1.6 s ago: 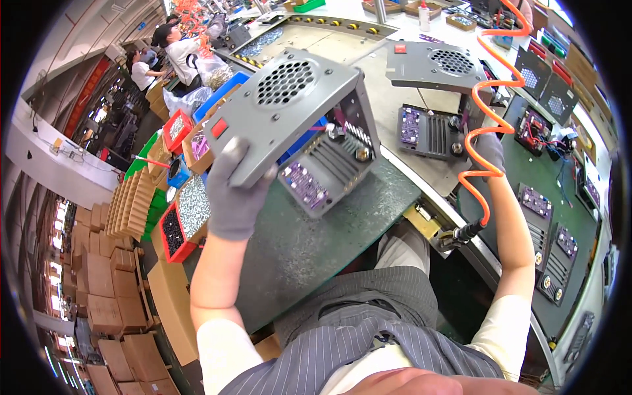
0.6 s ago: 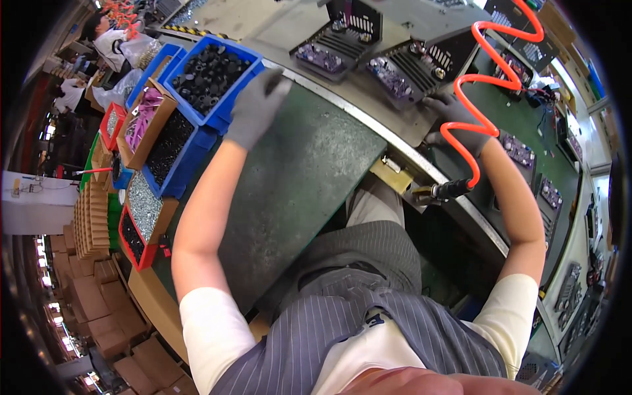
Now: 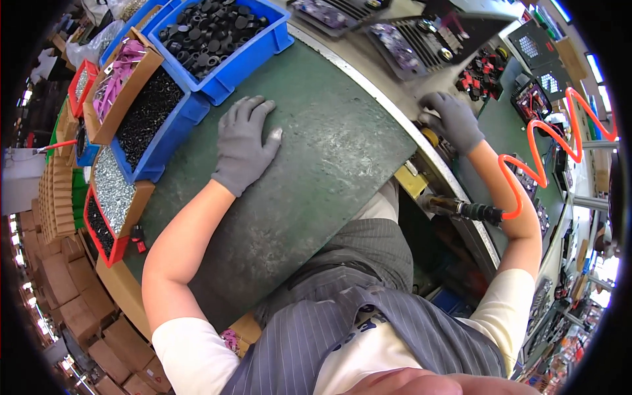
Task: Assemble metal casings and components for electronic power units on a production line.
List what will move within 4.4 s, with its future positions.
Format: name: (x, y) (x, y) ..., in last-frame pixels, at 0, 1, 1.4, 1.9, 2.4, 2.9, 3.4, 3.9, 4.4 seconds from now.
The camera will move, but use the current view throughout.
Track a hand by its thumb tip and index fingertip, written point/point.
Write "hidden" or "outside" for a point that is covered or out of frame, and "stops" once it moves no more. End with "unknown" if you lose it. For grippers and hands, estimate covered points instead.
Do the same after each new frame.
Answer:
red and black rocker switches: hidden (455, 79) (443, 85) (431, 74) (399, 134) (136, 215) (150, 241) (138, 247) (138, 247)
dark green pallet board: (513, 138) (513, 138) (513, 138) (513, 138) (513, 138) (491, 166) (471, 119) (434, 76) (430, 73)
left hand: (277, 131)/(271, 103) (271, 126)/(266, 102) (270, 128)/(265, 103) (315, 104)/(309, 88) (405, 115)/(410, 107) (147, 205)/(134, 197) (160, 236)/(135, 230) (93, 138)/(87, 132) (95, 105)/(97, 108)
right hand: (424, 116)/(426, 103) (460, 90)/(460, 72) (451, 96)/(451, 85) (439, 88)/(428, 64) (458, 127)/(453, 88) (530, 261)/(533, 259) (520, 231)/(525, 228) (499, 172)/(505, 159) (497, 172)/(505, 160)

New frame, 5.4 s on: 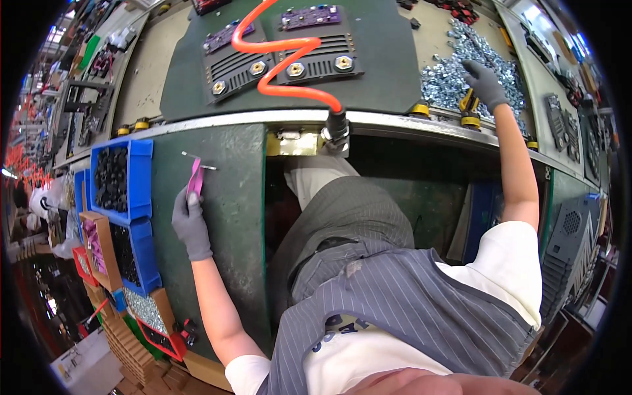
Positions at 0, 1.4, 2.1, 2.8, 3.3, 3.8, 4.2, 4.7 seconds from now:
pink strap with metal ends: (196, 178) (207, 89) (227, 76) (244, 66) (248, 63) (249, 52) (251, 42) (251, 42)
pink strap with metal ends: (196, 182) (193, 181) hidden hidden hidden hidden (202, 180) (252, 88)
left hand: (196, 193)/(194, 186) (195, 86)/(191, 85) (233, 38)/(226, 45) (226, 35)/(220, 40) (230, 26)/(228, 31) (182, 84)/(165, 68) (203, 194)/(190, 186) (240, 95)/(233, 90)
right hand: (467, 72)/(464, 62) (346, 2)/(333, 2) (275, 54)/(261, 52) (279, 47)/(275, 41) (273, 46)/(276, 38) (261, 56)/(266, 46) (264, 50)/(275, 41) (401, 22)/(387, 18)

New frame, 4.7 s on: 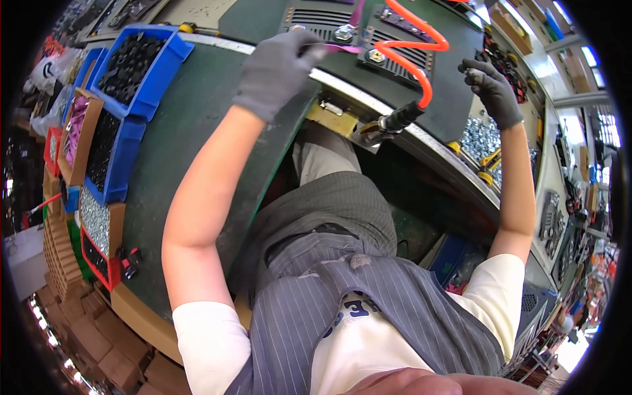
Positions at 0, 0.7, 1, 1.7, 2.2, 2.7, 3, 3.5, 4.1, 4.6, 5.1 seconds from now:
pink strap with metal ends: (339, 48) hidden hidden hidden (424, 52) (424, 52) (424, 52) (424, 52) (424, 52) hidden hidden
grey bent metal casing with vent slots: hidden hidden hidden hidden hidden (523, 308) (526, 300) (530, 294) (531, 276) (564, 229) (277, 213)
left hand: (324, 48)/(317, 40) (428, 58)/(419, 49) (429, 54)/(418, 43) (423, 51)/(415, 41) (312, 93)/(291, 64) (309, 86)/(307, 45) (299, 87)/(298, 44) (286, 83)/(292, 46) (297, 78)/(304, 46) (341, 99)/(322, 77) (191, 196)/(197, 179)
right hand: (477, 73)/(467, 62) (426, 79)/(415, 67) (424, 81)/(412, 70) (426, 64)/(432, 66) (425, 62)/(436, 77) (540, 246)/(541, 249) (539, 298)/(547, 300) (545, 287)/(546, 297) (541, 269)/(543, 277) (541, 280)/(551, 269) (382, 248)/(348, 193)

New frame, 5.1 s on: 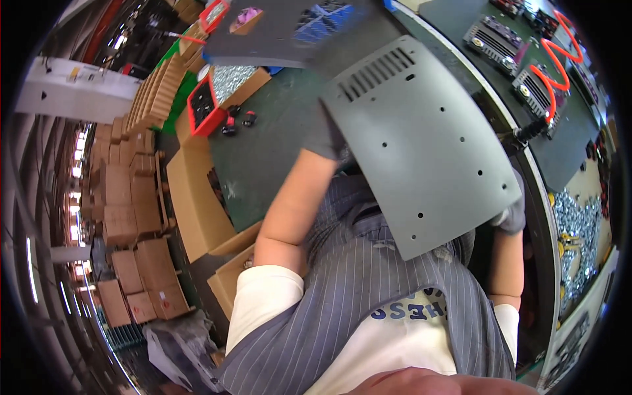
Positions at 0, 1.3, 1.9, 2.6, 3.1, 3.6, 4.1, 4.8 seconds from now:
grey bent metal casing with vent slots: (420, 143) (360, 108) (363, 110) (362, 108) (364, 108) (358, 112) (362, 115) (362, 115)
handful of black rubber feet: hidden hidden hidden outside outside (344, 20) (375, 94) (385, 81)
left hand: (359, 91)/(370, 85) (370, 169)/(376, 134) (373, 163)/(381, 137) (375, 160)/(383, 133) (375, 158)/(383, 132) (371, 159)/(378, 132) (381, 123)/(353, 68) (386, 99)/(384, 73)
right hand: (496, 200)/(478, 161) (428, 61)/(435, 47) (339, 4)/outside (350, 7)/outside outside (347, 27)/(344, 22) (381, 106)/(364, 71) (393, 100)/(386, 59)

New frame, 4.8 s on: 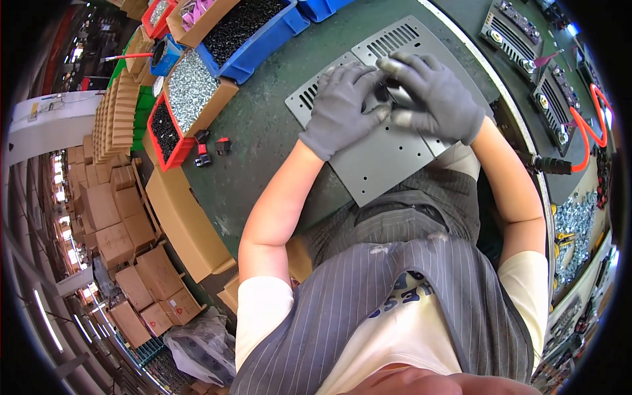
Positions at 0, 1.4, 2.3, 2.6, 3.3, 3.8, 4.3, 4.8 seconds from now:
handful of silver screws: hidden hidden hidden hidden (182, 89) (171, 87) (206, 119) (326, 163)
pneumatic screwdriver with orange coiled hose: (543, 164) (543, 164) (543, 164) (524, 165) (525, 163) (526, 161) (584, 191) (411, 133)
left hand: (386, 108)/(382, 74) (301, 106)/(297, 91) (312, 65)/(305, 52) (176, 85)/(171, 78) (180, 74)/(183, 71) (166, 77)/(168, 71) (195, 105)/(200, 92) (318, 140)/(334, 127)
right hand: (400, 117)/(389, 62) (355, 1)/outside (495, 145)/(481, 136) (523, 177)/(526, 167) (517, 171)/(523, 150) (514, 168)/(520, 144) (586, 199)/(596, 141) (430, 137)/(436, 68)

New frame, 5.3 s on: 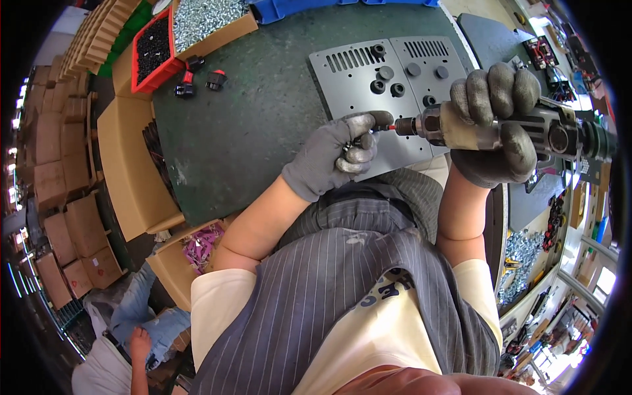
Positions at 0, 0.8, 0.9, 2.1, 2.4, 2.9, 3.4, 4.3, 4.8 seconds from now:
round black rubber foot: (386, 73) (386, 73) (386, 73) (386, 73) (386, 73) (386, 73) (362, 77) (318, 73) hidden
handful of silver screws: (354, 146) hidden hidden hidden (368, 115) hidden hidden hidden hidden
pneumatic screwdriver with orange coiled hose: (504, 130) (478, 15) (471, 10) (473, 24) (507, 79) (522, 103) (515, 94) outside (355, 3)
left hand: (361, 120)/(385, 122) (386, 61)/(382, 50) (388, 61)/(383, 50) (363, 51)/(377, 51) (378, 82)/(404, 99) (391, 89)/(398, 98) (356, 77)/(357, 69) (329, 76)/(324, 65) (336, 61)/(331, 52)
right hand: (513, 140)/(523, 111) (461, 5)/outside outside (477, 20)/outside (501, 81)/(502, 38) (532, 104)/(526, 65) (520, 92)/(507, 56) (311, 20)/(313, 2) outside

